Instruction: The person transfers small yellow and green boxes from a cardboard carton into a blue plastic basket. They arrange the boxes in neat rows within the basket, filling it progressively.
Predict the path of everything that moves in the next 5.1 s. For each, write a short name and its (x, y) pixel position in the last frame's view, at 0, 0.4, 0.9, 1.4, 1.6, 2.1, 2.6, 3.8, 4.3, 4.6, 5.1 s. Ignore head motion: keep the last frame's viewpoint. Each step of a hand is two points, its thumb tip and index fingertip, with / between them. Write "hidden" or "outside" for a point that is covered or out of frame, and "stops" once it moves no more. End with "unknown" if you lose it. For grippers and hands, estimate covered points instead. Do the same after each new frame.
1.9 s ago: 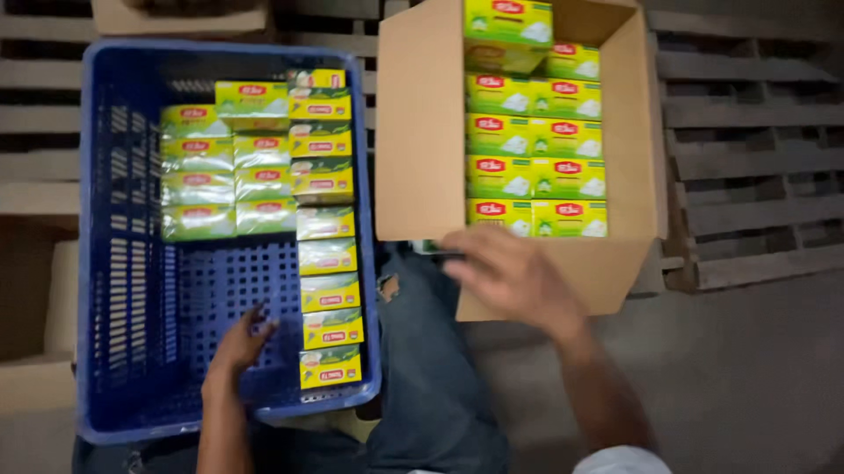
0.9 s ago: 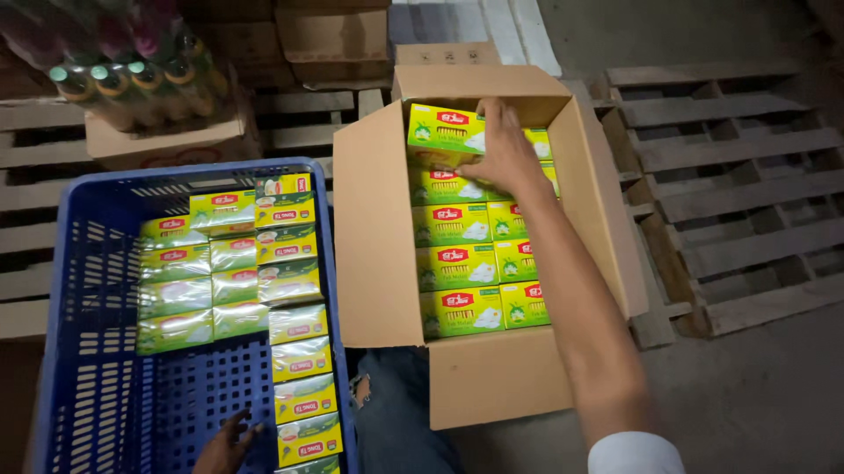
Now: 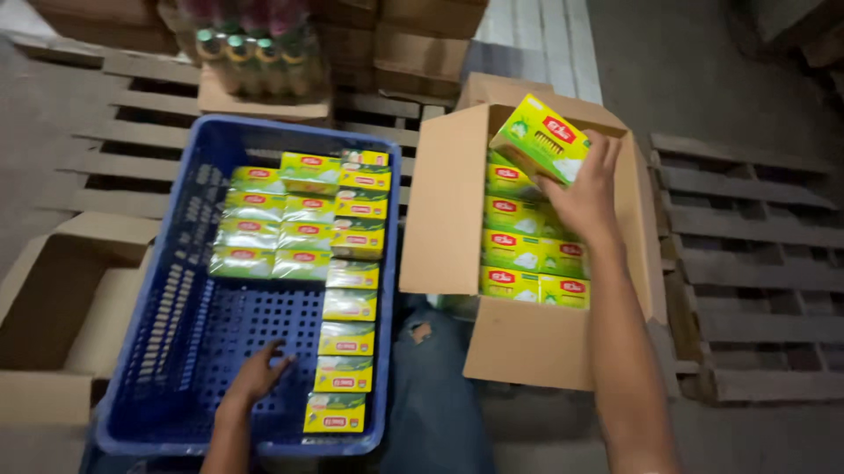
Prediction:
yellow-green tea box: (542, 142) (390, 187) (259, 273) (240, 241) (250, 214) (241, 182) (246, 175) (246, 166) stops
left hand: (295, 356)/(287, 339) (272, 335)/(266, 318) (226, 294)/(221, 271) (211, 248)/(207, 243) (216, 213)/(208, 229) (216, 190)/(227, 199) (210, 172)/(217, 202) (258, 172)/(235, 163) (282, 232)/(253, 206) (276, 358)/(261, 328) (277, 408)/(269, 371)
right hand: (539, 179)/(581, 139) (399, 224)/(418, 158) (286, 294)/(268, 244) (248, 289)/(249, 230) (250, 287)/(244, 234) (254, 315)/(234, 283) (258, 317)/(245, 289) (279, 335)/(270, 311) (283, 328)/(271, 311) (457, 323)/(445, 312) (586, 278)/(583, 249)

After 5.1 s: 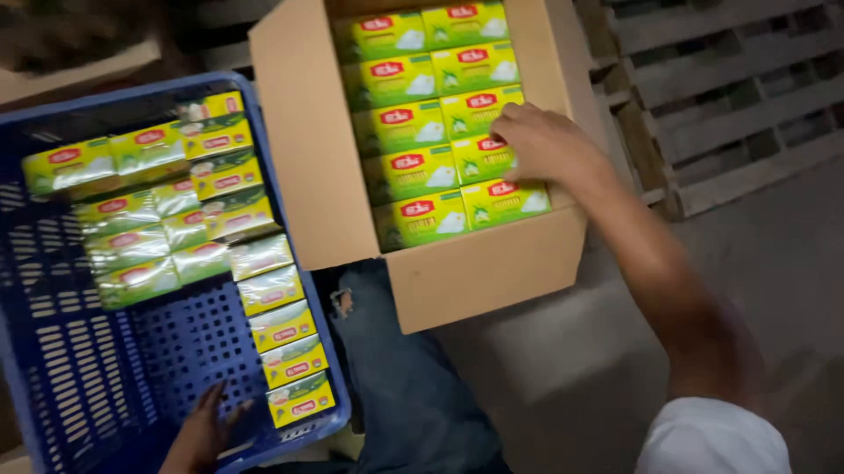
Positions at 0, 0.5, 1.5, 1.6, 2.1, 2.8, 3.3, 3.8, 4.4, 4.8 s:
yellow-green tea box: (489, 158) (492, 158) (495, 156) (484, 154) (431, 179) (321, 220) (131, 351) (121, 274) (146, 196) (153, 196)
left hand: (248, 408)/(226, 376) (246, 406)/(226, 381) (239, 402)/(222, 377) (237, 400)/(221, 379) (237, 400)/(219, 376) (185, 380)/(172, 356) (114, 382)/(144, 341) (89, 289)/(84, 287) (119, 205)/(119, 202) (128, 201)/(128, 205)
right hand: (510, 179)/(499, 142) (512, 190)/(493, 129) (513, 192)/(489, 125) (502, 189)/(479, 122) (455, 215)/(432, 145) (339, 251)/(279, 188) (144, 379)/(97, 347) (134, 363)/(98, 330) (159, 397)/(141, 358) (160, 393)/(148, 352)

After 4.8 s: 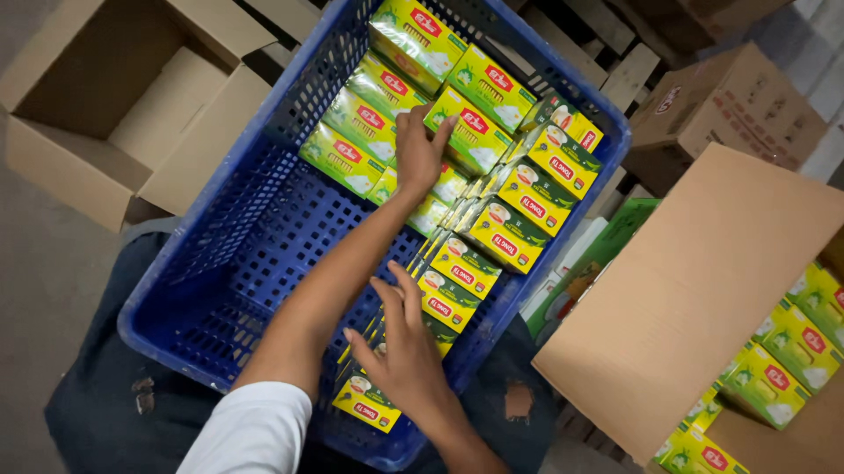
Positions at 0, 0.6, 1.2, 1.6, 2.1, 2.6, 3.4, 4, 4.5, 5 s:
left hand: (453, 116)/(432, 104) (452, 110)/(429, 108) (457, 162)/(441, 73) (450, 155)/(456, 78) (419, 126)/(483, 91) (432, 128)/(484, 93) (422, 250)/(423, 184) (347, 310)/(352, 276) (346, 307)/(347, 276) (356, 318)/(339, 284)
right hand: (350, 332)/(371, 283) (352, 331)/(368, 280) (343, 340)/(354, 290) (349, 337)/(353, 297) (354, 342)/(356, 303) (357, 345)/(359, 305) (371, 351)/(360, 324) outside (745, 408)/(825, 377) (739, 402)/(814, 378)

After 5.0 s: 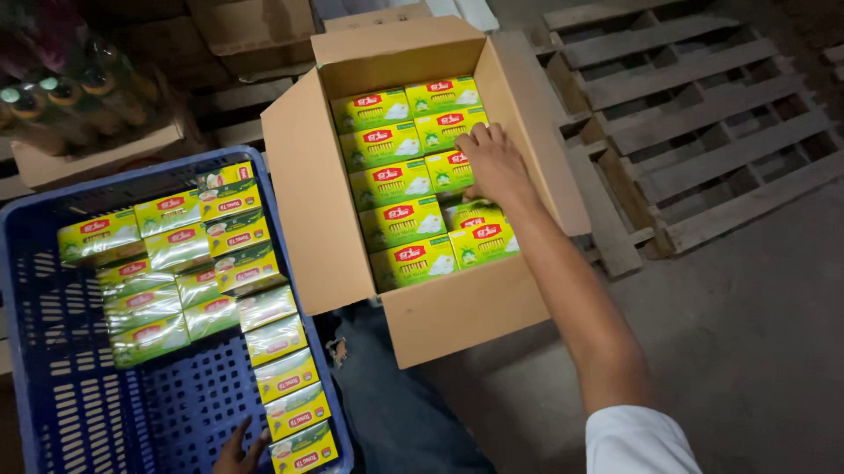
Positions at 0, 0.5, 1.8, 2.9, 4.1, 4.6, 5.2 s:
yellow-green tea box: (460, 169) (464, 175) (195, 389) (94, 284) (98, 274) stops
left hand: (271, 423)/(248, 416) (263, 431)/(248, 413) (209, 427)/(148, 392) (88, 314)/(95, 258) (170, 277)/(110, 239) (175, 276)/(118, 233) (179, 277)/(121, 231)
right hand: (467, 198)/(463, 147) (484, 199)/(464, 144) (226, 422)/(152, 384) (180, 410)/(164, 393) (200, 421)/(180, 393) (212, 415)/(193, 387) (208, 418)/(193, 389)

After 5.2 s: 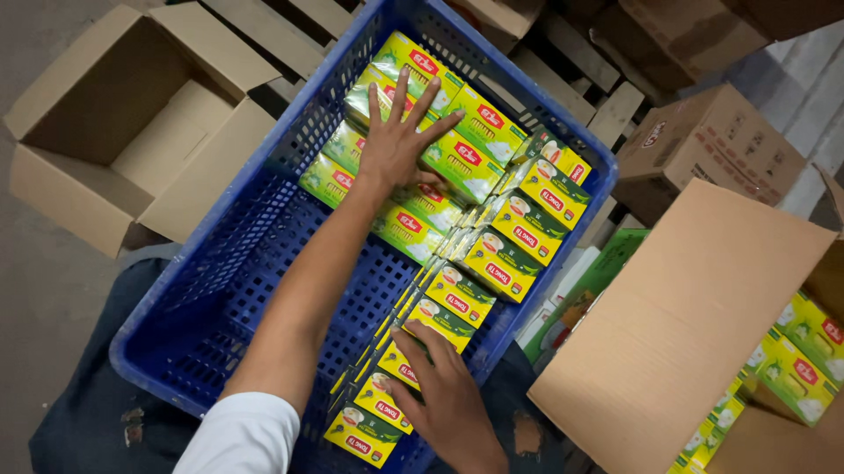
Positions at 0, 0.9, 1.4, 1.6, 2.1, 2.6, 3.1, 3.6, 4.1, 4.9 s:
yellow-green tea box: (796, 379) (796, 379) (796, 379) (796, 379) (801, 373) (767, 376) (824, 420) outside (466, 473) (386, 313)
left hand: (445, 190)/(464, 111) (410, 307)/(422, 269) (392, 387)/(393, 329) (378, 364)/(376, 317) (384, 354)/(381, 308) (398, 354)/(388, 309) (387, 357)/(383, 311) (376, 382)/(381, 340) outside/(378, 404) (354, 305)/(378, 283)
right hand: (384, 380)/(394, 336) (415, 454)/(416, 412) outside outside (760, 404)/(831, 372) (748, 405)/(797, 366) (794, 455)/outside outside outside/(487, 434) (369, 356)/(386, 298)

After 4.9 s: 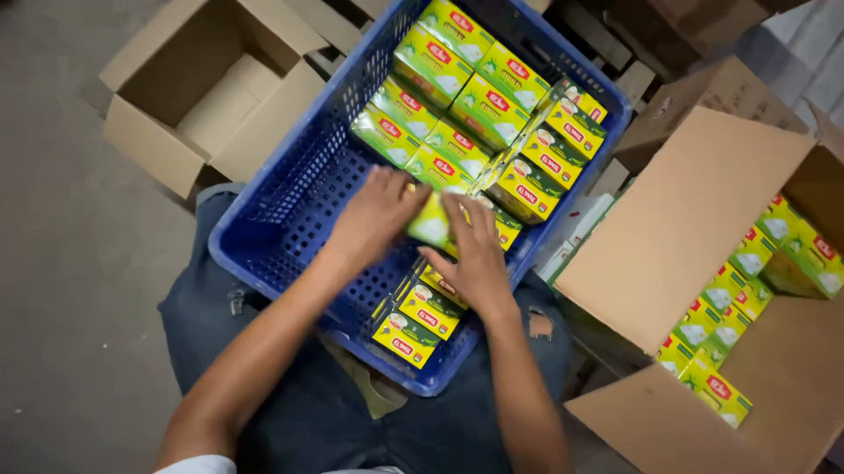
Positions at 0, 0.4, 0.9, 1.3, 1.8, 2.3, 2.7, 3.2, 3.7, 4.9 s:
yellow-green tea box: (435, 217) (456, 144) (471, 142) stops
left hand: (408, 213)/(431, 188) (454, 144)/(476, 126) (465, 142)/(495, 126) (440, 171)/(485, 128) (461, 155)/(496, 118) (450, 161)/(406, 77) (452, 162)/(409, 78) (457, 163)/(409, 78) (456, 167)/(411, 84) (403, 258)/(402, 228)
right hand: (423, 248)/(441, 192) (468, 221)/(497, 183) (452, 229)/(470, 189) (447, 231)/(459, 188) (438, 238)/(447, 195) (435, 242)/(443, 203) (435, 239)/(440, 203) (432, 245)/(437, 209) (430, 246)/(436, 211) (802, 394)/(831, 372)

